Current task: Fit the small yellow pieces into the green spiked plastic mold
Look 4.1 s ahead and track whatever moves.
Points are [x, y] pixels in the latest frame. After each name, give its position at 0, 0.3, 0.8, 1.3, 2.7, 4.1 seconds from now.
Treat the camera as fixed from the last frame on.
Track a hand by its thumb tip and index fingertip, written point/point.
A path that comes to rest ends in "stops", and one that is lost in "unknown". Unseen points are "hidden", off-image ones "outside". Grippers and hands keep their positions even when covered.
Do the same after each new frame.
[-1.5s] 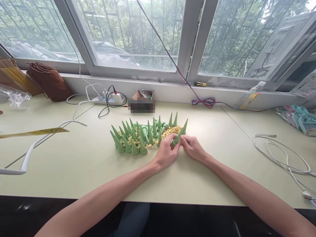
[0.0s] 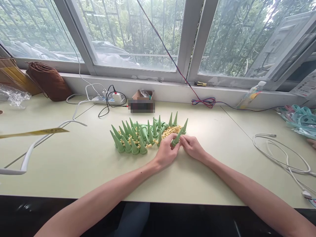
green plastic cone: [177, 139] [177, 139] [178, 137] [175, 134] [174, 132] [174, 132]
left hand: [182, 143]/[182, 141] [181, 143]/[182, 141] [184, 142]/[182, 140] [184, 139]/[180, 139] [179, 136]/[178, 137] [180, 136]/[178, 137]
right hand: [180, 137]/[184, 146] [180, 137]/[183, 146] [181, 135]/[188, 146] [181, 136]/[182, 142] [181, 137]/[180, 138] [181, 136]/[180, 139]

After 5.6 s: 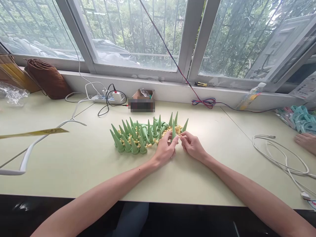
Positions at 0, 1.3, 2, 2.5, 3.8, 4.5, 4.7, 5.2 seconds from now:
left hand: [180, 136]/[178, 138] [183, 141]/[181, 140] [182, 137]/[181, 139] [181, 136]/[180, 138] [183, 138]/[180, 139] [185, 141]/[182, 140] [184, 141]/[182, 140] [183, 138]/[180, 139]
right hand: [181, 137]/[179, 140] [183, 135]/[186, 145] [181, 137]/[180, 137] [179, 139]/[178, 139] [180, 139]/[182, 145] stops

